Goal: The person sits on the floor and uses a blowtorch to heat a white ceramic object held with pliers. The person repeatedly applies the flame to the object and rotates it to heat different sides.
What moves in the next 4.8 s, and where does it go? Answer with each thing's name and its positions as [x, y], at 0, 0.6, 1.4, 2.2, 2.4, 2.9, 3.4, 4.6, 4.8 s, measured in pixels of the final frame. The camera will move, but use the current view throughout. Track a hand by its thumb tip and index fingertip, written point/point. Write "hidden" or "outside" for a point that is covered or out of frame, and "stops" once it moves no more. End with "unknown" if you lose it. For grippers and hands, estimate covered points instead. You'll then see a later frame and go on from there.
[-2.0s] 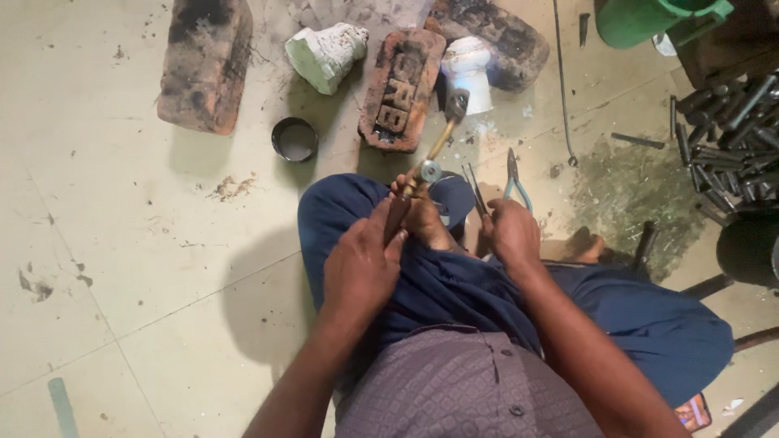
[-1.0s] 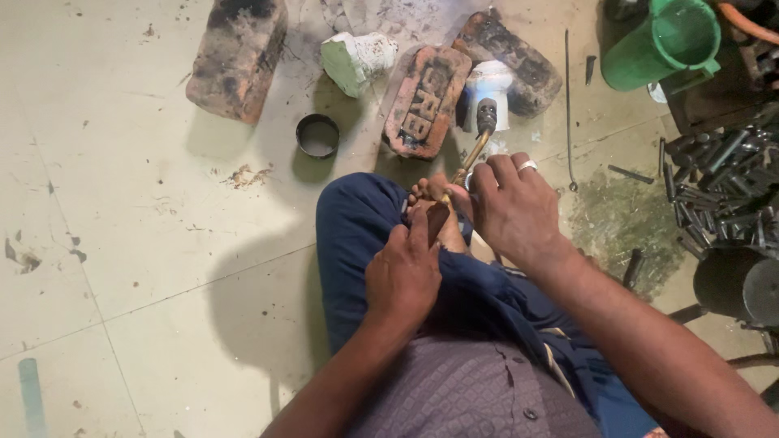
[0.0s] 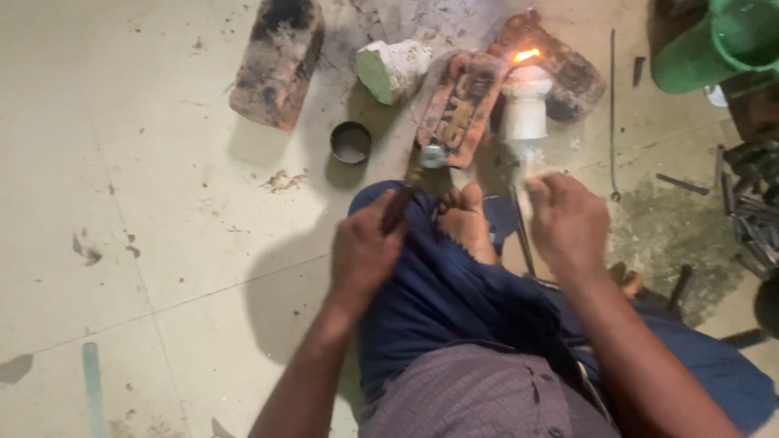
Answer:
brass gas blowtorch: [417, 170] [262, 158] [254, 150] stops
blue-handled pliers: [561, 204] [561, 204] [563, 197] [552, 162] [543, 158] [543, 142] [542, 136] [626, 195] [630, 205]
smooth white ceramic mold: [526, 102] [526, 102] [526, 102] [526, 102] [526, 102] [526, 102] [524, 101] [620, 121] [620, 132]
left hand: [403, 220]/[390, 192] [277, 195]/[260, 194] [309, 187]/[276, 169] [427, 175]/[420, 159] [427, 175]/[421, 156] [427, 174]/[423, 153] [425, 174]/[416, 159] [425, 185]/[417, 175] [424, 187]/[415, 179]
right hand: [528, 180]/[536, 190] [563, 227]/[571, 250] [543, 222]/[558, 222] [556, 192]/[547, 184] [551, 180]/[544, 188] [544, 167]/[534, 172] [537, 157]/[532, 167] [607, 201]/[631, 182] [610, 209]/[635, 190]

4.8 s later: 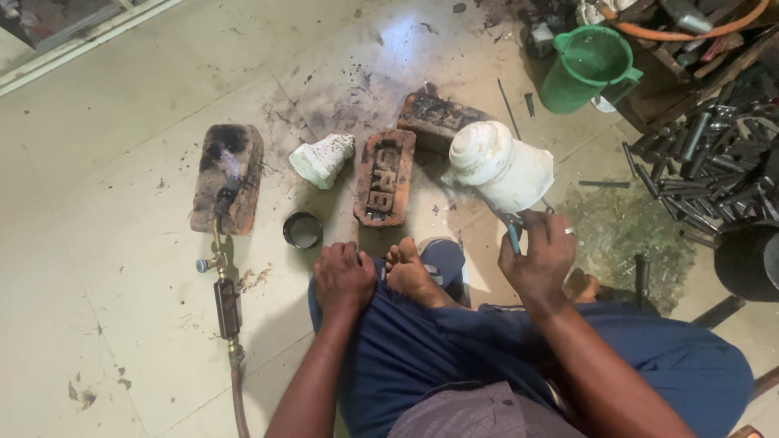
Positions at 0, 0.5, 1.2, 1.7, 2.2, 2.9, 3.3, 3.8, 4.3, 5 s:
blue-handled pliers: [512, 229] [521, 247] [547, 268] [560, 272] [565, 266] [534, 259] [530, 263] [521, 237] [505, 241] [502, 250]
smooth white ceramic mold: [502, 167] [505, 183] [520, 209] [533, 212] [544, 206] [530, 204] [526, 207] [506, 190] [497, 196] [497, 207]
right hand: [513, 233]/[522, 213] [513, 255]/[510, 241] [541, 292]/[520, 278] [557, 296]/[535, 280] [549, 282]/[534, 280] [530, 275]/[535, 262] [527, 278]/[539, 263] [520, 250]/[531, 231] [503, 255]/[521, 236] [500, 269]/[504, 260]

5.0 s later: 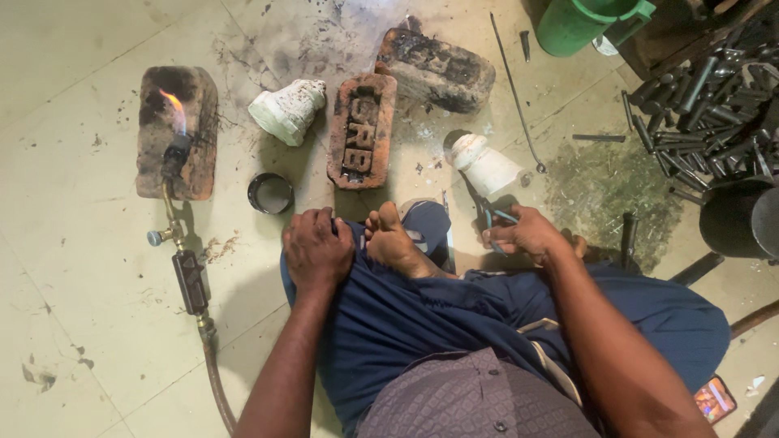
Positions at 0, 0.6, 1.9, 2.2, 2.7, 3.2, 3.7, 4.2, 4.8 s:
blue-handled pliers: [489, 213] [498, 203] [525, 205] [511, 198] [503, 199] [492, 208] [486, 210] [504, 213] [521, 213]
smooth white ceramic mold: [486, 165] [493, 153] [530, 150] [525, 143] [516, 137] [486, 160] [486, 160] [492, 164] [521, 159]
left hand: [339, 220]/[328, 208] [340, 221]/[328, 209] [341, 222]/[330, 211] [343, 222]/[331, 210] [343, 222]/[332, 210] [342, 221]/[331, 210] [341, 221]/[330, 209] [343, 221]/[330, 202] [469, 236]/[463, 236]
right hand: [487, 233]/[491, 223] [489, 224]/[494, 213] [515, 197]/[527, 199] [496, 209]/[505, 197] [487, 218]/[490, 212] [483, 228]/[487, 222] [476, 238]/[484, 220] [499, 226]/[517, 202] [515, 217]/[528, 219]

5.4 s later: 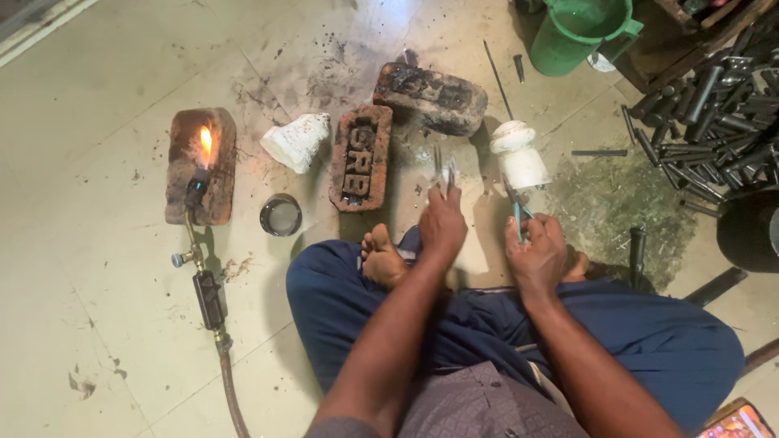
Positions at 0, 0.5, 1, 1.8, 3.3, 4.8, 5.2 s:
blue-handled pliers: [517, 213] [513, 200] [495, 217] [486, 215] [480, 218] [489, 234] [517, 237]
smooth white ceramic mold: [519, 156] [511, 144] [478, 159] [463, 167] [455, 170] [471, 191] [492, 200]
metal tweezers: [443, 173] [442, 123] [441, 148] stops
left hand: [457, 190]/[443, 194] [445, 139]/[439, 137] [359, 210]/[354, 192] [161, 235]/[174, 253] [214, 275]/[200, 284] [178, 377]/[141, 377] outside
right hand: [510, 222]/[522, 229] [505, 210]/[518, 218] [490, 227]/[503, 226] [483, 234]/[499, 238] [478, 240]/[495, 245] [485, 246]/[504, 261] [515, 230]/[524, 238]

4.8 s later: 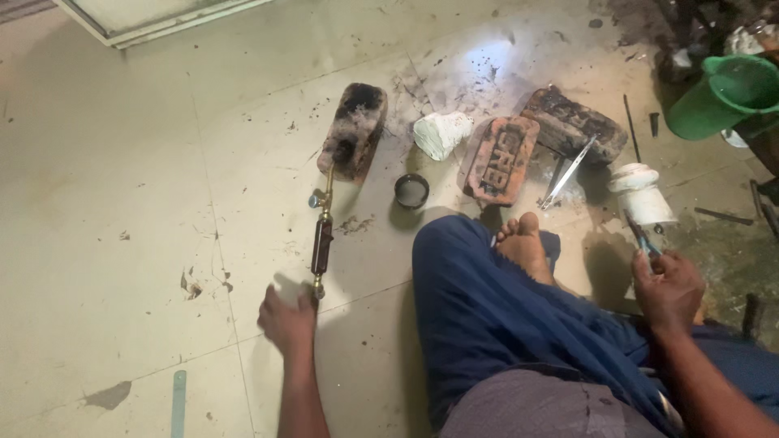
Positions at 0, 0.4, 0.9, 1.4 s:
blue-handled pliers: [643, 241] [704, 234] [649, 156] [599, 83]
smooth white ceramic mold: [641, 195] [687, 195] [740, 105] [560, 56]
left hand: [304, 295]/[273, 285] [317, 376]/[282, 360] [294, 357]/[237, 360] [302, 333]/[226, 351]
right hand: [638, 251]/[651, 272] [709, 225]/[708, 238] [668, 210]/[677, 231] [602, 105]/[629, 111]

